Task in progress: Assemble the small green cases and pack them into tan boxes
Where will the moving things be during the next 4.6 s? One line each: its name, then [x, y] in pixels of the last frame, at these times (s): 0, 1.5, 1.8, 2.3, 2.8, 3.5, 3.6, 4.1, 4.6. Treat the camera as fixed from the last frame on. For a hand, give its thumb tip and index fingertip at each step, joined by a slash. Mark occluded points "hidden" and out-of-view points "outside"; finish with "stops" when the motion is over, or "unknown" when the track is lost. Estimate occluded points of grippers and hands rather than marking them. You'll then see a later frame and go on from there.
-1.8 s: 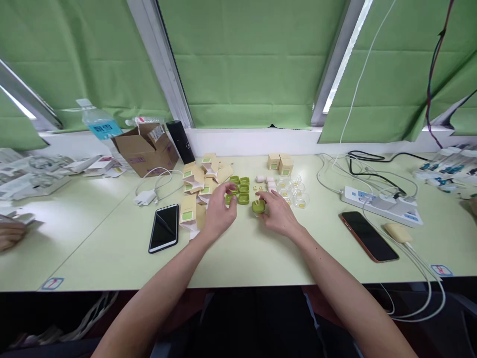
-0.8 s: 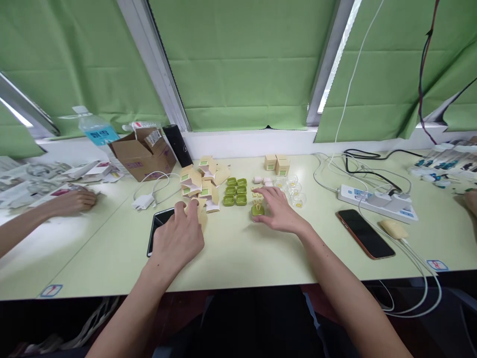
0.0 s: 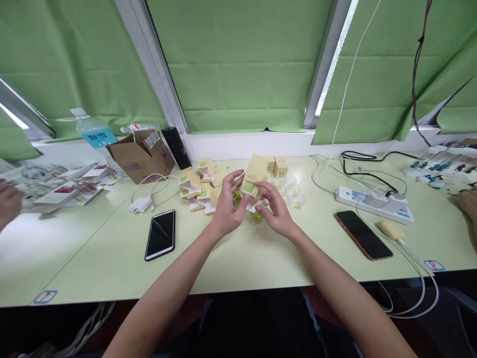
tan cardboard box: [253, 181] [250, 199] [252, 196] [250, 196] stops
left hand: [250, 195]/[243, 174] [247, 206]/[250, 189] [254, 218]/[251, 184] [249, 206]/[247, 189] [246, 202]/[244, 191] stops

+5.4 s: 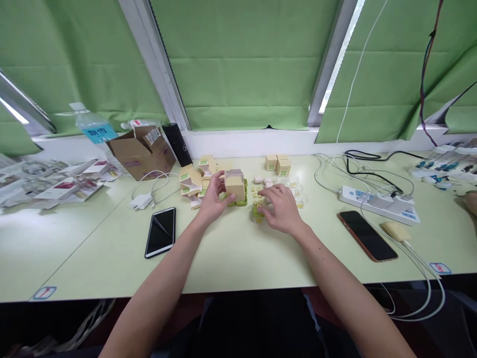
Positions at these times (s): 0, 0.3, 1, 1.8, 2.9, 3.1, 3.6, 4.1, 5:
tan cardboard box: [235, 187] [238, 204] [246, 217] stops
assembled green case with clear cover: [257, 213] [259, 212] [272, 187] [249, 204] [247, 211] [248, 213] [249, 212] hidden hidden
left hand: [238, 196]/[228, 175] [235, 212]/[238, 198] [234, 209]/[240, 191] [242, 210]/[251, 201] [236, 211]/[249, 194] [237, 212]/[248, 194] [239, 208]/[247, 193] [246, 208]/[241, 200] [244, 210]/[245, 205]
right hand: [260, 208]/[256, 196] [260, 220]/[259, 210] [271, 194]/[271, 184] [253, 213]/[251, 194] [253, 207]/[249, 210] [252, 209]/[249, 212] [260, 201]/[257, 200] [252, 209]/[255, 197] [258, 212]/[256, 206]

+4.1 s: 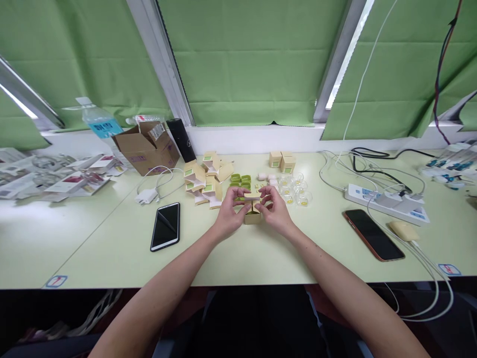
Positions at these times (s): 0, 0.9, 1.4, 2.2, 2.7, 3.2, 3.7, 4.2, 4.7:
left hand: [250, 204]/[244, 196] [247, 207]/[249, 202] [245, 207]/[245, 210] [245, 212]/[246, 217] [241, 201]/[244, 205] [240, 198]/[237, 216] [235, 208]/[241, 212] [235, 206]/[241, 205] [257, 221]/[250, 199]
right hand: [256, 205]/[259, 193] [262, 208]/[259, 202] [261, 210]/[259, 211] [260, 214]/[260, 219] [263, 208]/[264, 217] [269, 194]/[268, 203] [263, 210]/[260, 206] [264, 213]/[258, 206] [261, 217]/[254, 207]

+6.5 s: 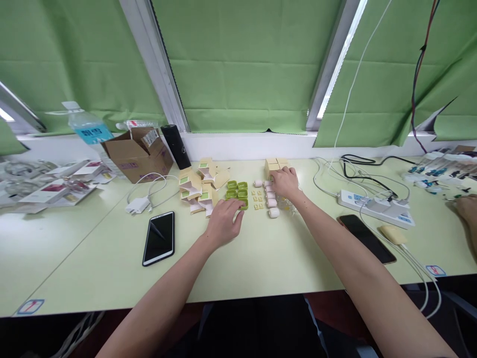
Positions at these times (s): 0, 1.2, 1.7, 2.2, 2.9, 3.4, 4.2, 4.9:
green case shell: [243, 204] [243, 204] [243, 204] [243, 204] [240, 203] [244, 205] [248, 210] [250, 212]
small yellow loop clip: [262, 207] [262, 207] hidden hidden [260, 205] [261, 204] [253, 205] [252, 211]
left hand: [240, 211]/[244, 209] [227, 210]/[229, 198] [229, 209]/[230, 198] [235, 206]/[236, 194] [241, 209]/[242, 195] [248, 212]/[246, 193] [246, 213]/[252, 197] [248, 216]/[253, 196]
right hand: [275, 182]/[271, 182] [246, 235]/[243, 234] [259, 217]/[255, 220] [263, 206]/[259, 210] [259, 203]/[263, 204] [260, 198]/[259, 198] [255, 206]/[252, 205] [254, 209]/[249, 213]

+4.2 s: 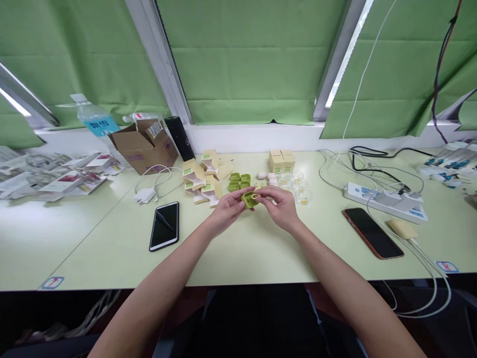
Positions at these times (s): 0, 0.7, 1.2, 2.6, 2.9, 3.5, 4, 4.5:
small yellow loop clip: [255, 196] [254, 201] hidden [246, 198] [245, 197] hidden hidden hidden
left hand: [248, 203]/[254, 188] [249, 207]/[255, 187] [250, 209]/[256, 190] [249, 197]/[246, 199] [248, 194]/[243, 199] [248, 200]/[255, 196] stops
right hand: [257, 197]/[253, 196] [256, 200]/[251, 204] [254, 203]/[251, 212] [252, 205]/[251, 192] [252, 205]/[252, 192] [252, 205]/[251, 190] [253, 205]/[246, 202] [253, 205]/[244, 202]

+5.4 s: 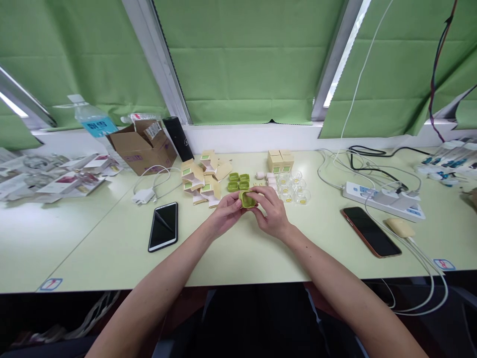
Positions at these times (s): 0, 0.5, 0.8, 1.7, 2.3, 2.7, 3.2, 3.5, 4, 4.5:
green case shell: [248, 200] [236, 188] [235, 189] [236, 189] [248, 196] [249, 197] [247, 196] [247, 196] [248, 196] [243, 192]
small yellow loop clip: hidden hidden hidden [231, 190] [240, 196] [241, 197] hidden hidden hidden hidden
small white insert: hidden [275, 204] [275, 203] [259, 192] [257, 197] [257, 198] [253, 198] [254, 198] [254, 199] [249, 195]
left hand: [243, 201]/[250, 198] [233, 192]/[238, 186] [232, 191]/[238, 186] [240, 194]/[240, 182] [249, 200]/[249, 189] [253, 203]/[250, 190] [251, 204]/[249, 185] [251, 204]/[250, 184] [251, 204]/[250, 185] [249, 200]/[245, 181]
right hand: [252, 205]/[244, 195] [279, 189]/[278, 188] [276, 208]/[273, 199] [256, 193]/[259, 189] [256, 196]/[254, 195] [254, 196]/[254, 197] [251, 197]/[249, 196] stops

